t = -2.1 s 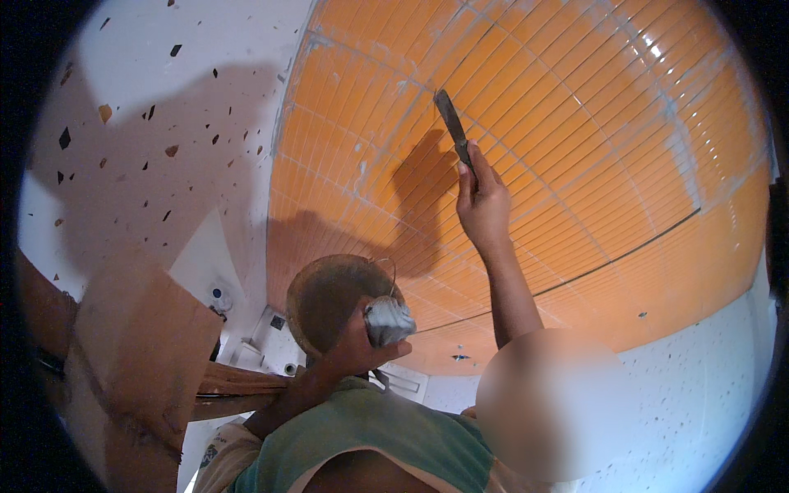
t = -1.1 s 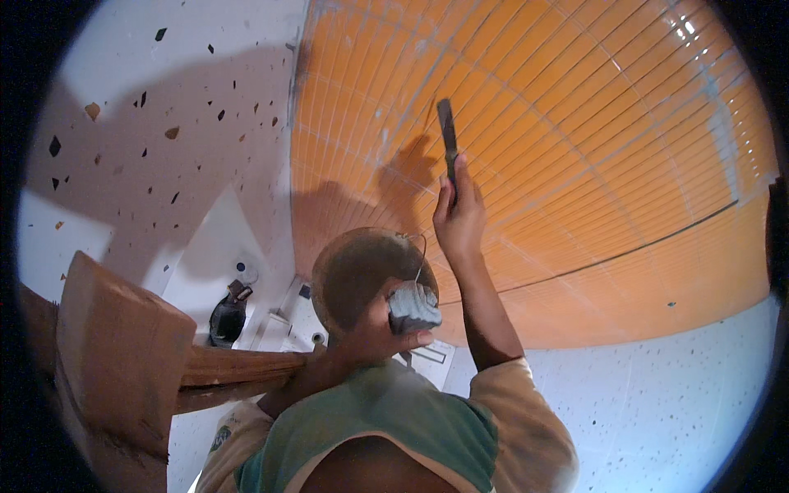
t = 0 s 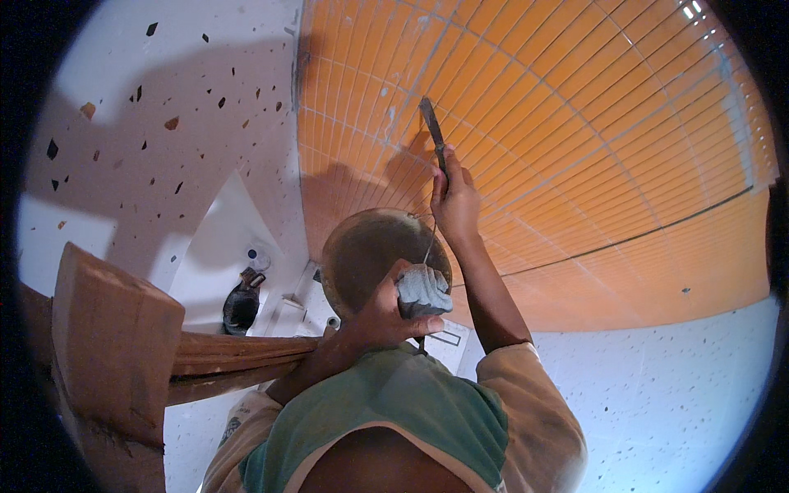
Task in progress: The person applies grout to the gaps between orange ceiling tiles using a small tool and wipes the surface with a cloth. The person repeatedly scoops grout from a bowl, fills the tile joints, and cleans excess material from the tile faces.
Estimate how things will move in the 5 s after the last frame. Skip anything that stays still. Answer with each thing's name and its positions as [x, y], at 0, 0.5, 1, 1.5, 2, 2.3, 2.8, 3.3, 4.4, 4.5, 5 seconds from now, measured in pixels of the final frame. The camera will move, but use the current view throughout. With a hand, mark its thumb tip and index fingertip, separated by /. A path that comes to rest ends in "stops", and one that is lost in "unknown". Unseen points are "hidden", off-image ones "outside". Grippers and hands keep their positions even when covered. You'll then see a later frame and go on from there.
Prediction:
metal putty knife: [438, 137] [441, 157] [362, 274] [361, 269] [365, 275] [369, 282] [370, 273] [366, 277] [372, 276] [364, 272] [364, 278]
gray cloth: [423, 292] [424, 295] [394, 263] [429, 277] [588, 201] [491, 236] [452, 211] [443, 173] [393, 145] [385, 171] [378, 163]
bucket with wire handle: [382, 263] [393, 269] [399, 259] [419, 264] [425, 281] [429, 278] [422, 267] [414, 273] [385, 278] stops
left hand: [439, 325]/[428, 278] [437, 325]/[428, 280] [374, 301]/[396, 259] [371, 269]/[400, 257] [384, 281]/[403, 261] [387, 287]/[403, 268] [399, 286]/[410, 270] [405, 295]/[412, 287] [409, 292]/[410, 289] [406, 289]/[408, 286] [404, 296]/[406, 292]
right hand: [440, 172]/[451, 148] [451, 189]/[458, 168] [412, 304]/[415, 281] [430, 292]/[452, 265] [583, 205]/[598, 204] [493, 234]/[502, 228] [450, 207]/[459, 197] [439, 183]/[445, 168] [403, 143]/[402, 130] [388, 165]/[388, 155] [382, 160]/[379, 150]

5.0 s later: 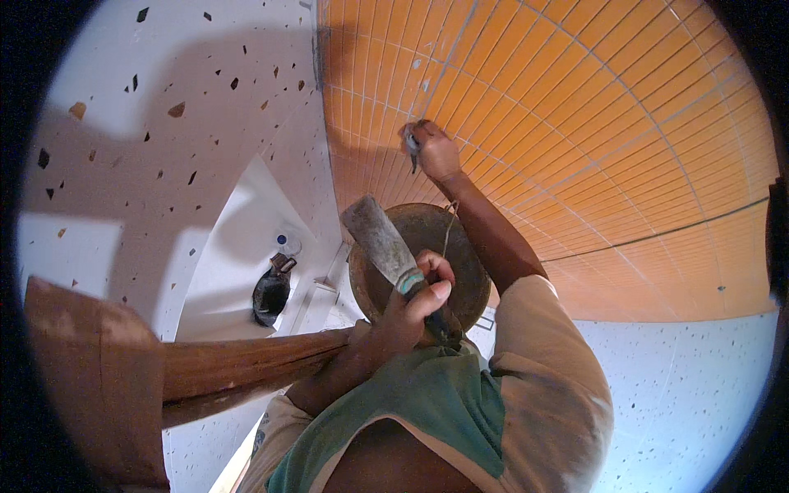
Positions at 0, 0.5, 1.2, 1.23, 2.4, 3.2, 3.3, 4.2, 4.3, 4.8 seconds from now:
gray cloth: [412, 142] [447, 57] [437, 117] [440, 100] outside [434, 130] [428, 143] [487, 105] [476, 149] [533, 137]
bucket with wire handle: [418, 270] [419, 274] [424, 274] [425, 274] [425, 270] [426, 274] [424, 273] [425, 272] [426, 273] [435, 279]
right hand: [416, 139]/[412, 128] [467, 64]/[469, 43] [451, 112]/[445, 91] [458, 95]/[454, 73] outside [443, 120]/[440, 103] [434, 135]/[429, 121] [503, 119]/[504, 92] [488, 153]/[487, 133] [546, 148]/[551, 129]

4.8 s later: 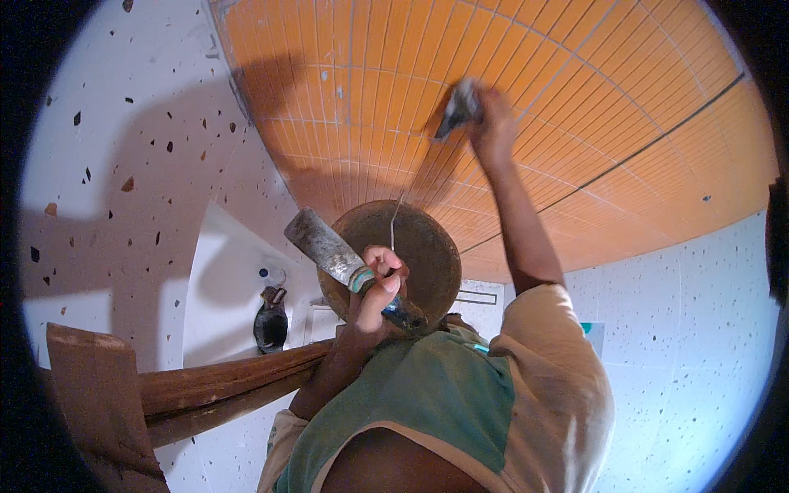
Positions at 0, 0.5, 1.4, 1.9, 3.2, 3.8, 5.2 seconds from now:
metal putty knife: [348, 267] [344, 268] [344, 271] [341, 276] [524, 192] [521, 195] [515, 192]
gray cloth: [460, 106] [529, 91] [388, 241] [380, 245] [383, 286] stops
bucket with wire handle: [390, 266] [410, 267] [424, 260] [424, 265] [416, 267] [409, 264] [411, 262]
left hand: [393, 280]/[391, 259] [382, 278]/[385, 260] [357, 271]/[382, 239] [354, 277]/[378, 246] [356, 302]/[373, 254] [370, 308]/[372, 269] [358, 308]/[367, 265]
right hand: [476, 113]/[475, 93] [536, 105]/[542, 83] [400, 278]/[402, 244] [388, 327]/[399, 279] [522, 210]/[525, 204] [517, 213]/[523, 203] [511, 204]/[518, 197]

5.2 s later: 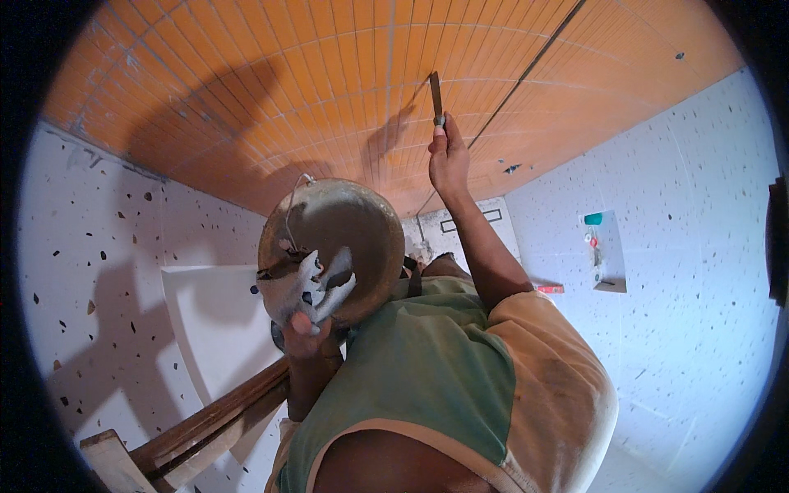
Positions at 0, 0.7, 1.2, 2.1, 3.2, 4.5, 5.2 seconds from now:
metal putty knife: [439, 113] [439, 115] [438, 148] [447, 144] [395, 114] [397, 156] [400, 129]
bucket with wire handle: [332, 249] [332, 254] [332, 248] [331, 259] [321, 256] stops
left hand: [289, 322]/[294, 268] [293, 316]/[298, 264] [300, 313]/[304, 262] [296, 320]/[300, 261] [327, 320]/[307, 253] [333, 318]/[302, 256] [337, 313]/[296, 253]
right hand: [438, 129]/[447, 116] [442, 134]/[450, 119] [439, 155]/[444, 142] [446, 160]/[453, 144] [397, 133]/[406, 114] [401, 168]/[408, 148] [401, 147]/[407, 127]

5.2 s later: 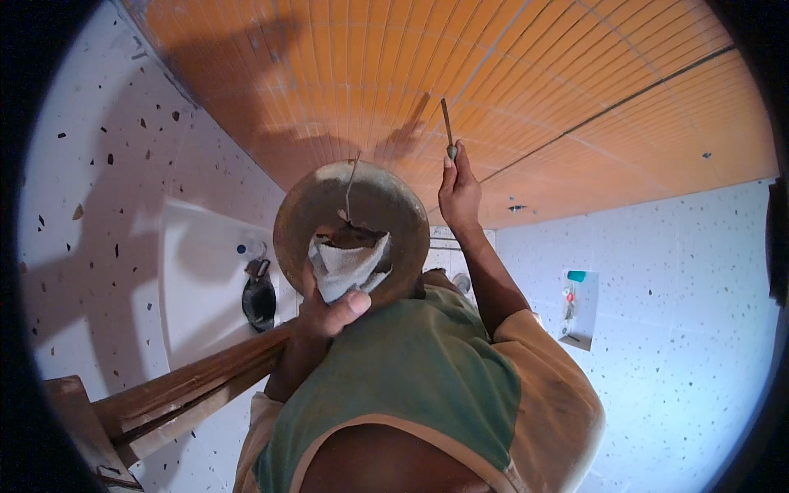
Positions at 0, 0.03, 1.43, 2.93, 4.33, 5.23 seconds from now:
metal putty knife: [450, 141] [448, 140] [428, 132] [418, 127] [404, 131] [370, 106]
gray cloth: [346, 264] [347, 261] [354, 264] [369, 274] [367, 280] [375, 273]
bucket with wire handle: [351, 234] [350, 232] [348, 235] [345, 236] [337, 233] [325, 235]
left hand: [359, 296]/[328, 225] [359, 295]/[328, 223] [365, 299]/[329, 230] [382, 311]/[363, 236] [384, 316]/[370, 249] [396, 311]/[376, 254]
right hand: [446, 157]/[456, 140] [448, 160]/[457, 142] [426, 153]/[436, 137] [423, 146]/[430, 130] [412, 150]/[415, 130] [380, 123]/[384, 105]

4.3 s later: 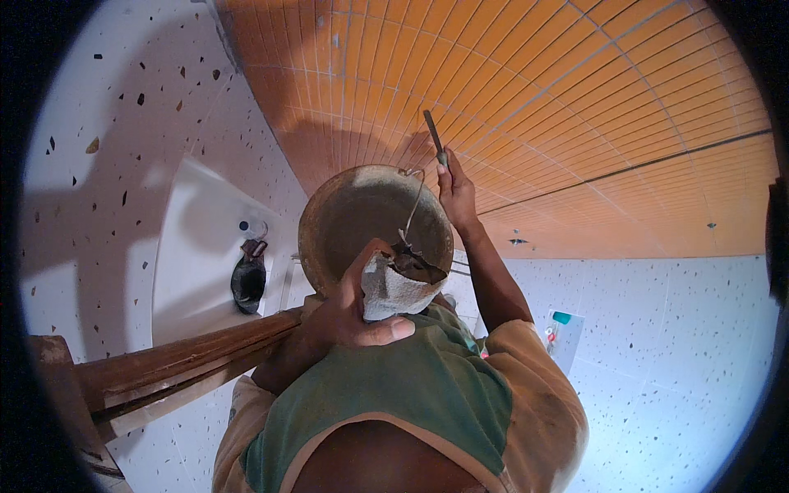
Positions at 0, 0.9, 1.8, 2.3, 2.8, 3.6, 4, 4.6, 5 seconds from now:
metal putty knife: [439, 148] [414, 116] [392, 104] [390, 105] [386, 105] [388, 98] [396, 73] [395, 51] outside
gray cloth: [397, 288] [404, 284] [404, 277] stops
bucket with wire handle: [376, 237] [360, 236] [354, 237] stops
left hand: [409, 327]/[403, 259] [419, 324]/[408, 265] [420, 321]/[411, 266] [421, 319]/[415, 262] [424, 322]/[419, 264] [423, 319]/[415, 265] [425, 318]/[415, 257] [421, 316]/[409, 265] [424, 315]/[415, 257]
right hand: [443, 168]/[449, 149] [420, 135]/[426, 118] [403, 123]/[406, 103] [401, 117]/[404, 99] [394, 106]/[394, 100] [392, 98]/[390, 101] [401, 68]/[401, 75] [403, 74]/[411, 56] [431, 23]/outside

